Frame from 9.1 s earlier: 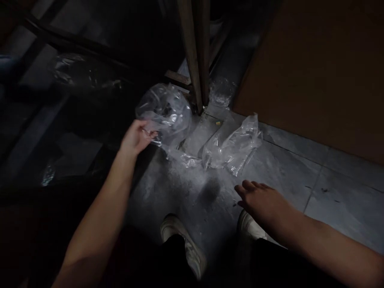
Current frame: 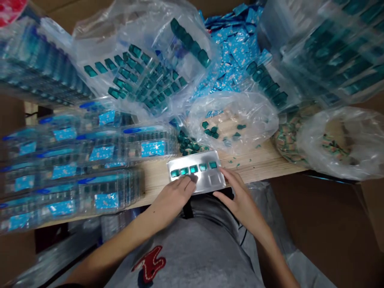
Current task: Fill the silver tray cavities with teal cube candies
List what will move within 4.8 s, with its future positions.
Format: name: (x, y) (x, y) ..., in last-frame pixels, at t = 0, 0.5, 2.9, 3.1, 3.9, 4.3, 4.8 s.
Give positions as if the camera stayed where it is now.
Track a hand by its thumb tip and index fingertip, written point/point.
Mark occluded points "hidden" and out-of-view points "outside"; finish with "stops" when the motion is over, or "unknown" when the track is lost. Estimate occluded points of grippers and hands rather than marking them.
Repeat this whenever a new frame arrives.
handful of teal candies: hidden hidden hidden (237, 141) (200, 184) (198, 189) (206, 196)
left hand: (190, 190)/(194, 192) (197, 189)/(195, 194) unknown
right hand: (216, 189)/(217, 167) (215, 186)/(220, 163) (239, 157)/(245, 145) (261, 165)/(250, 155) (192, 183)/(189, 162) (185, 187)/(186, 181) (190, 191)/(184, 189)

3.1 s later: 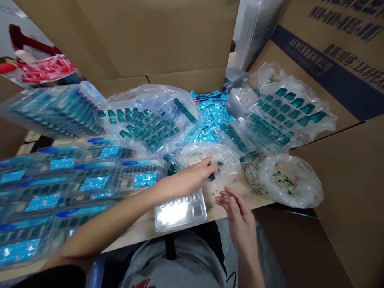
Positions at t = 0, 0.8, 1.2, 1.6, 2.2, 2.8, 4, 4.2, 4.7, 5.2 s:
silver cavity tray: (181, 210) (181, 210) (181, 210) (181, 210) (181, 210) (181, 210) (176, 202) (176, 202) (167, 199) (167, 199)
handful of teal candies: (212, 174) (181, 206) (179, 209) (184, 217) (188, 213) (184, 219) hidden hidden (190, 211) (189, 216)
teal cube candy: hidden hidden hidden (170, 208) (166, 209) (165, 207) (191, 193) stops
left hand: (208, 179)/(215, 179) (171, 205)/(179, 194) (164, 210)/(171, 203) (162, 214)/(171, 205) (161, 205)/(161, 210) (164, 221)/(168, 209) (167, 209)/(171, 201) (166, 209)/(171, 201) (173, 211)/(181, 202) (172, 210)/(179, 208)
right hand: (229, 193)/(223, 186) (175, 205)/(175, 189) (170, 208)/(171, 204) (173, 214)/(169, 211) (176, 213)/(173, 209) (171, 216)/(166, 208) (192, 198)/(189, 193) (192, 197)/(189, 192) (187, 215)/(184, 185) (177, 218)/(179, 210)

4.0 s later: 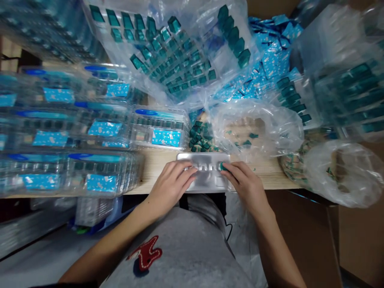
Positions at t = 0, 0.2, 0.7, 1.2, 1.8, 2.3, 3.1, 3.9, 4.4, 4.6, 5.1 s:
handful of teal candies: hidden hidden (237, 195) (239, 204) (229, 194) (222, 187) (215, 181) (221, 201) hidden hidden hidden
teal cube candy: hidden hidden hidden (217, 195) (213, 167) stops
teal cube candy: hidden hidden hidden hidden hidden hidden (211, 182) (198, 188) (206, 169) (204, 166) (203, 167)
left hand: (193, 178)/(198, 170) (192, 177)/(197, 169) (210, 188)/(223, 181) (211, 187)/(222, 188) (188, 170)/(195, 166) (210, 185)/(218, 177) (206, 180)/(211, 177) (195, 184)/(206, 184) (179, 181)/(181, 177) (175, 176)/(180, 173) (184, 176)/(188, 174)
right hand: (223, 171)/(217, 165) (221, 170)/(217, 163) (227, 195)/(233, 163) (221, 201)/(225, 193) (212, 170)/(210, 166) (240, 161)/(206, 154) (216, 184)/(215, 182) (205, 194)/(199, 185) (208, 174)/(207, 171) (203, 167)/(206, 167) (204, 169)/(198, 154)

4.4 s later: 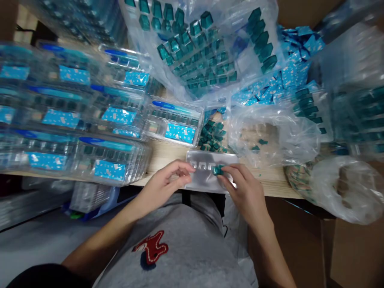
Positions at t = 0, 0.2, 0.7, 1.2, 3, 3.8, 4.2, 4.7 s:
teal cube candy: hidden hidden hidden (217, 183) (202, 167) hidden hidden hidden
left hand: (191, 178)/(193, 175) (188, 173)/(191, 171) (197, 174)/(202, 172) (222, 191)/(223, 179) (205, 171)/(205, 161) (222, 197)/(228, 181) (219, 196)/(221, 192) (225, 187)/(224, 190)
right hand: (220, 175)/(218, 172) (214, 167)/(216, 167) (220, 170)/(213, 154) (222, 190)/(220, 169) unknown

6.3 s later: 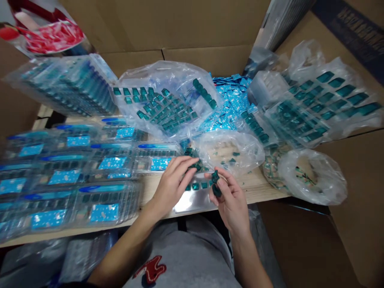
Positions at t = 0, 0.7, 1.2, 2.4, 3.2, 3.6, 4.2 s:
handful of teal candies: (215, 184) (214, 181) (218, 187) (225, 190) (200, 202) (183, 223) (185, 218)
left hand: (194, 170)/(201, 161) (202, 189)/(202, 199) (202, 177)/(205, 174) (194, 167)/(197, 167) (194, 201)/(198, 192) (177, 221)/(180, 214) (177, 218)/(184, 211)
right hand: (218, 177)/(214, 170) (216, 177)/(214, 173) (219, 184)/(217, 177) (227, 186)/(223, 178) (203, 199)/(194, 192) (177, 216)/(173, 213) (181, 214)/(178, 210)

